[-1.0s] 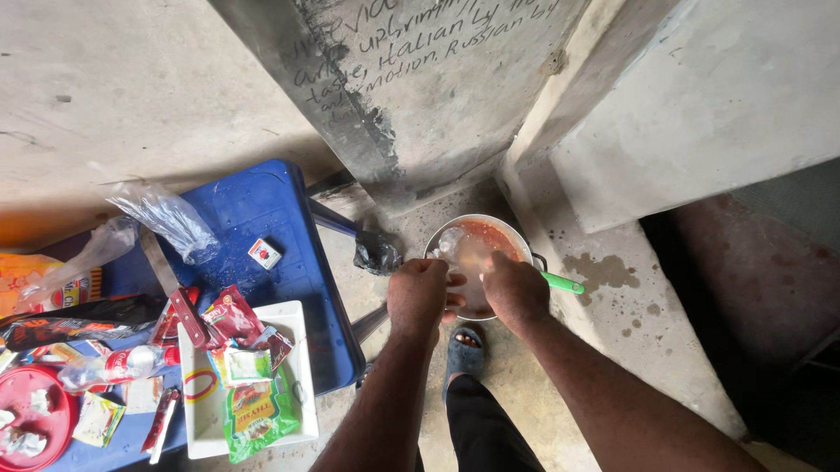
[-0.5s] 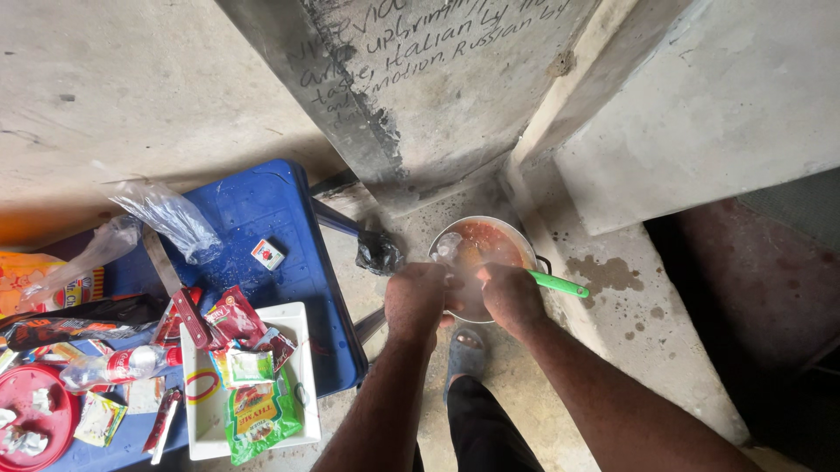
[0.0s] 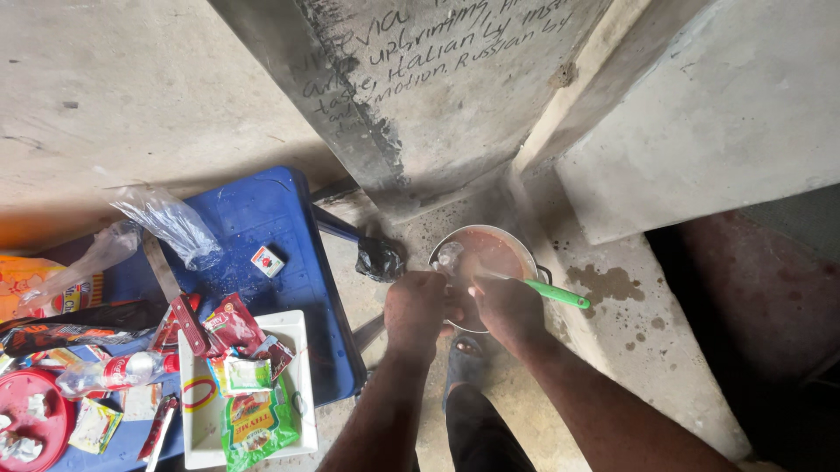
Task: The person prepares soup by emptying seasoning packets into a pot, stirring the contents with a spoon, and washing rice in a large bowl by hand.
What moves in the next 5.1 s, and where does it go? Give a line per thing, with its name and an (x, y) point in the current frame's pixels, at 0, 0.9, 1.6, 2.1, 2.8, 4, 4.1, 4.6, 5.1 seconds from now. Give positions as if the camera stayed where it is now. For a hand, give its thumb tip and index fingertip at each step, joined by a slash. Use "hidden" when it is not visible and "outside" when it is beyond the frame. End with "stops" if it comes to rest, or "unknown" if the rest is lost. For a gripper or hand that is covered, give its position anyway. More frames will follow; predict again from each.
small clear plastic bag of brown seasoning: (448, 261) (447, 265) (430, 274) (364, 338) (369, 317) outside outside outside outside
left hand: (442, 277)/(447, 280) (438, 284)/(447, 287) (418, 292)/(422, 296) (352, 316)/(367, 326) (331, 321)/(357, 311) outside outside outside outside
right hand: (475, 289)/(479, 282) (480, 285)/(481, 273) (487, 286)/(485, 275) (500, 292)/(498, 284) (511, 274)/(502, 291) (57, 394)/(73, 338) (49, 404)/(61, 358) outside outside

